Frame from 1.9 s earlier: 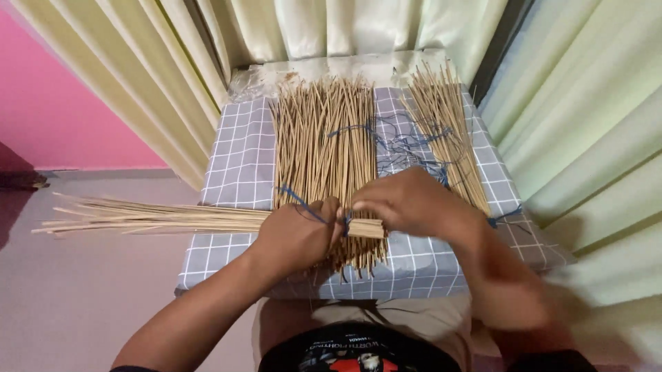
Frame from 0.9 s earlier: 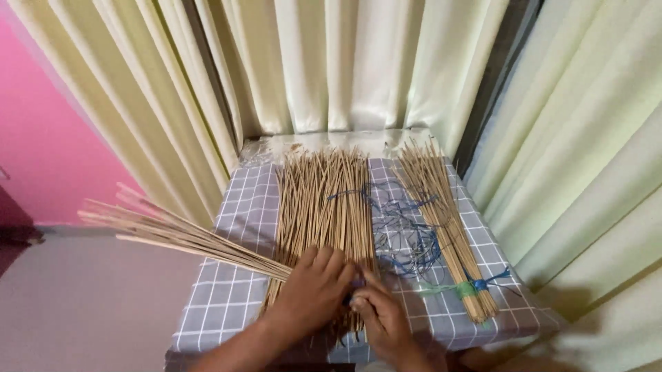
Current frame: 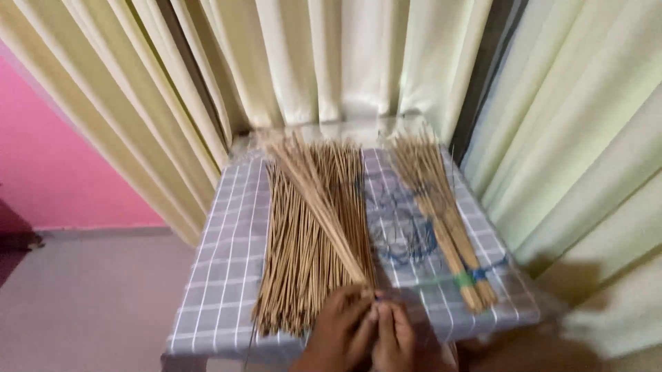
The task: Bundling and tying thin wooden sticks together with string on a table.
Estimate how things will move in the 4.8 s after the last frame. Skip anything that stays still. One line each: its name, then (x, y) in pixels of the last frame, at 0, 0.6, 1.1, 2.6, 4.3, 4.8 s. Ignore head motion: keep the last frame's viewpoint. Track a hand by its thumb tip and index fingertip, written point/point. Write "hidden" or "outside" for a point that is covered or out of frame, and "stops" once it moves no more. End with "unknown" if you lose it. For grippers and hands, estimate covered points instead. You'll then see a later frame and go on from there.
stick bundle tied with blue string: (326, 219) (303, 235) (310, 247) (306, 255) (398, 210) (458, 208)
left hand: (372, 313)/(375, 288) (328, 289)/(332, 285) (335, 291)/(339, 285) (333, 309)/(340, 301) unknown
right hand: (387, 306)/(374, 303) (354, 298)/(341, 288) (342, 288)/(334, 277) (344, 307)/(336, 306) (494, 321)/(489, 275) (505, 266)/(501, 241)

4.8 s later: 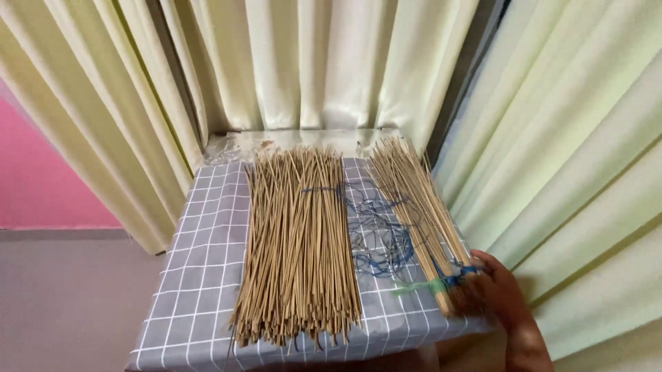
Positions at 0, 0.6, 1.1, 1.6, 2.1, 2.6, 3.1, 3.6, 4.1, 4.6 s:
right hand: (475, 277)/(471, 253) (440, 254)/(441, 237) (448, 263)/(448, 263) (452, 269)/(449, 254) (447, 264)/(448, 260) (458, 261)/(468, 236) (376, 285)/(384, 259) (361, 278)/(361, 261) stops

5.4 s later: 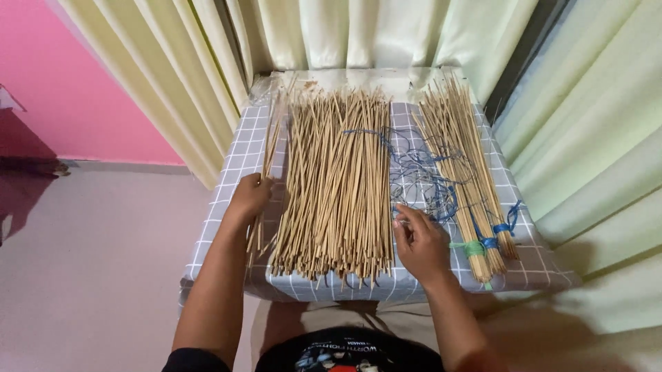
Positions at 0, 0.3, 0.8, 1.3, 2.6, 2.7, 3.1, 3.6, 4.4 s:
untied handful of thin wooden sticks: (266, 170) (261, 132) (246, 121) (225, 138) (291, 164) (292, 161) (266, 162) (268, 141) (275, 149)
left hand: (271, 179)/(271, 187) (264, 156)/(272, 164) (248, 135)/(264, 154) (254, 175)/(262, 183) (290, 194)/(281, 206) (293, 196)/(285, 203) (272, 180)/(274, 189) (274, 170)/(274, 182) (279, 183)/(279, 194)

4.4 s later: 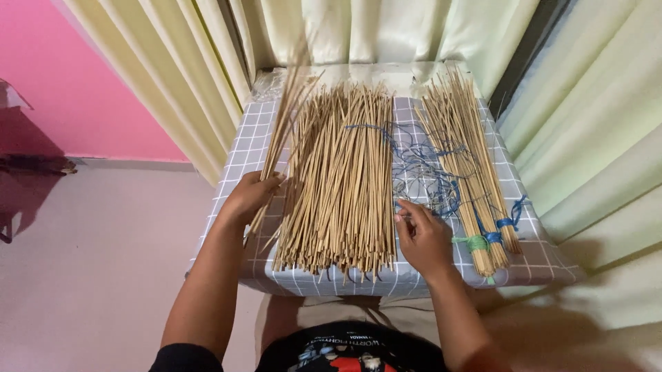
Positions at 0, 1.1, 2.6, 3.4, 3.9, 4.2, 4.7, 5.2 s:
untied handful of thin wooden sticks: (277, 143) (282, 131) (217, 110) (221, 132) (248, 146) (240, 152) (244, 151) (224, 145)
left hand: (281, 176)/(281, 188) (280, 178)/(274, 188) (238, 129)/(246, 135) (269, 173)/(279, 177) (311, 196)/(320, 195) (310, 201)/(321, 199) (291, 204)/(299, 214) (272, 189)/(283, 189)
right hand: (398, 216)/(397, 202) (399, 215)/(399, 201) (399, 216)/(397, 204) (385, 223)/(382, 214) (345, 240)/(333, 231) (355, 241)/(346, 244) (386, 275)/(379, 282) (416, 113)/(428, 59)

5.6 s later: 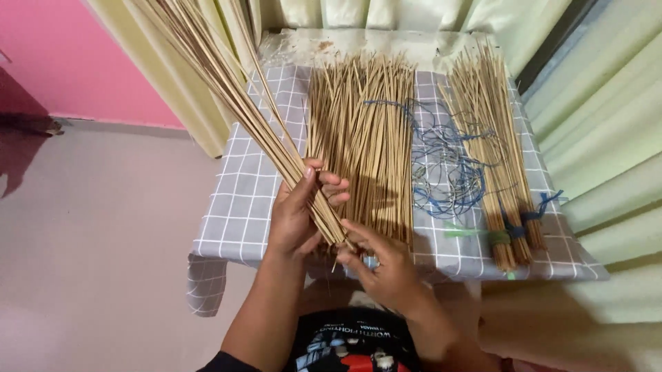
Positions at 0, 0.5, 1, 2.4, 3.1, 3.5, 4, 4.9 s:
untied handful of thin wooden sticks: (250, 119) (268, 102) (242, 114) (365, 101) (337, 95) (360, 99) (396, 110) (378, 102)
left hand: (312, 170)/(323, 165) (327, 184)/(339, 187) (335, 200)/(340, 208) (378, 230)/(381, 221) (360, 214)/(361, 224) (365, 223)/(369, 229) (372, 227)/(371, 231) (366, 223)/(364, 241)
right hand: (340, 260)/(343, 223) (335, 259)/(348, 254) (346, 250)/(350, 204) (381, 225)/(373, 223) (429, 208)/(413, 212) (396, 205)/(385, 212) (374, 210)/(373, 213) (403, 204)/(395, 213)

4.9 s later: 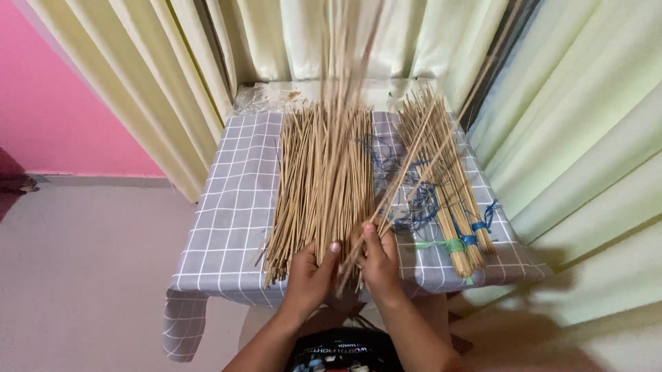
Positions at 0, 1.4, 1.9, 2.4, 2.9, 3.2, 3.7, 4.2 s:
untied handful of thin wooden sticks: (337, 139) (354, 165) (345, 171) (343, 172) (332, 169) (339, 168) (328, 164) (348, 178)
left hand: (336, 245)/(336, 262) (343, 251)/(350, 257) (346, 248)/(348, 249) (347, 246)/(347, 247) (340, 250)/(339, 249) (346, 252)/(336, 265) (334, 248)/(323, 261) (344, 257)/(348, 254)
right hand: (368, 225)/(362, 235) (350, 236)/(350, 245) (356, 232)/(348, 234) (359, 235)/(351, 231) (370, 228)/(358, 230) (355, 235)/(354, 233) (363, 227)/(349, 231) (357, 227)/(354, 249)

